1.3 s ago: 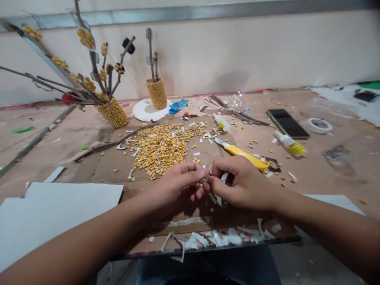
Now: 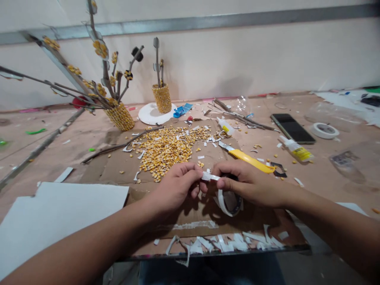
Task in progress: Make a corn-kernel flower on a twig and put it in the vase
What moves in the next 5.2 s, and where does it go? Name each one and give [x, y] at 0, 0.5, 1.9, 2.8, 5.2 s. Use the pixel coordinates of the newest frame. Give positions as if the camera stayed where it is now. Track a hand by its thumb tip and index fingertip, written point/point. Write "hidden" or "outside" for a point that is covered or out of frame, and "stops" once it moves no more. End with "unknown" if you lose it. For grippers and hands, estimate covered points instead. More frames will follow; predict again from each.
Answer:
thin roll of white tape: [230, 199] [230, 206] [229, 176] [222, 178] hidden
left hand: [207, 174]/[206, 187] [216, 182]/[208, 185] [171, 144]/[169, 143] unknown
right hand: [212, 186]/[214, 192] [211, 188]/[213, 195] [221, 159]/[218, 165] [212, 168]/[210, 169] unknown

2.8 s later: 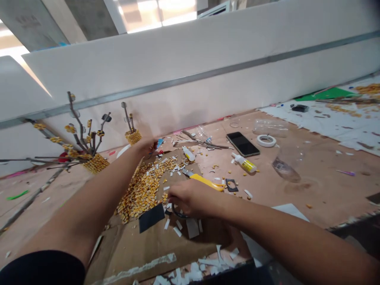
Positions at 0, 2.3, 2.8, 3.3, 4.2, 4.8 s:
thin roll of white tape: [180, 210] hidden hidden [197, 217] [192, 220] [191, 220]
small corn-kernel flower: hidden hidden [83, 177] [80, 176] [71, 178] [68, 179]

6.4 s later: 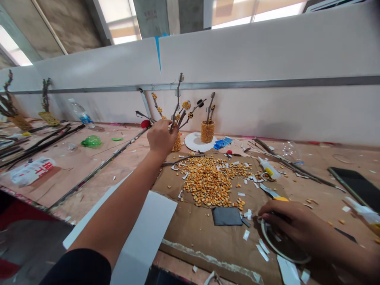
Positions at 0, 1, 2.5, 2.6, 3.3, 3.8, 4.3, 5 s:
thin roll of white tape: [284, 239] [285, 239] [281, 239] [283, 238] [310, 210] [322, 188] [307, 188] [303, 191]
left hand: [176, 126]/[174, 124] [173, 127]/[166, 114] [260, 226]/[262, 226] [259, 228]/[265, 228] [193, 149]/[189, 151] [238, 226]/[232, 211] [237, 220]/[233, 212] [240, 221]/[242, 216]
right hand: [261, 214]/[258, 221] [262, 213]/[260, 220] [270, 222]/[266, 224] [270, 220]/[268, 224] [291, 189]/[286, 191] [312, 169]/[310, 172] [301, 179]/[300, 180] unknown

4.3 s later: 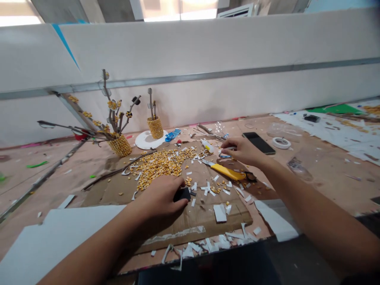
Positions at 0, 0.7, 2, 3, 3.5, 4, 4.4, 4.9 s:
small corn-covered vase: [156, 128] [156, 128] [156, 128] [156, 128] [149, 128] [151, 124] [156, 126] [159, 136]
bunch of short twigs with black and yellow flowers: [152, 105] [152, 105] [152, 105] [151, 109] [157, 98] [189, 94] [199, 110] [203, 122]
left hand: [185, 200]/[182, 195] [186, 200]/[188, 194] [187, 207]/[185, 190] [189, 192]/[184, 193] [154, 160]/[155, 159] [154, 121]/[149, 119] [161, 127]/[153, 119] [162, 146]/[157, 127]

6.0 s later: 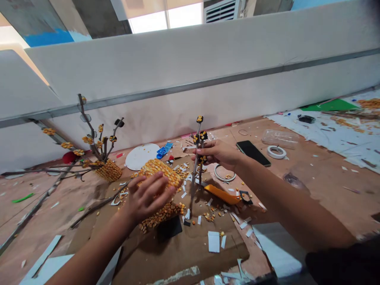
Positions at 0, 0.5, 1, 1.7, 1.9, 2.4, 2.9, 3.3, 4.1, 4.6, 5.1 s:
small corn-covered vase: [161, 176] [135, 156] [139, 158] [140, 157] [140, 157] [139, 155] [139, 156] [139, 155] [142, 157] stops
bunch of short twigs with black and yellow flowers: [198, 156] [189, 153] [153, 119] [137, 134] [136, 135] [130, 132] stops
left hand: [164, 190]/[175, 193] [142, 156]/[126, 149] [144, 157]/[134, 148] [146, 159]/[135, 149] [145, 159]/[134, 149] [146, 158]/[132, 147] [145, 156]/[131, 145] [146, 157]/[128, 145] [137, 150]/[138, 152] [139, 149]/[136, 153] [139, 149]/[138, 150]
right hand: [194, 153]/[193, 152] [187, 151]/[189, 151] [149, 114]/[151, 116] [136, 142]/[140, 139] [135, 144]/[139, 141] [173, 165]/[173, 165] [195, 208]/[192, 211] [195, 224]/[195, 227] [188, 212]/[187, 217] [182, 203]/[184, 205] [178, 211]/[182, 214]

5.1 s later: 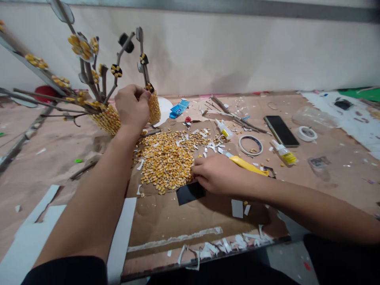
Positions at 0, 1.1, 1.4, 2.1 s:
bunch of short twigs with black and yellow flowers: [144, 63] [137, 62] [136, 62] [138, 67]
left hand: [149, 94]/[147, 96] [147, 85]/[137, 77] [143, 83]/[139, 78] [145, 80]/[140, 79]
right hand: [198, 175]/[200, 179] [194, 158]/[192, 159] [172, 108]/[173, 111] [141, 66]/[145, 67]

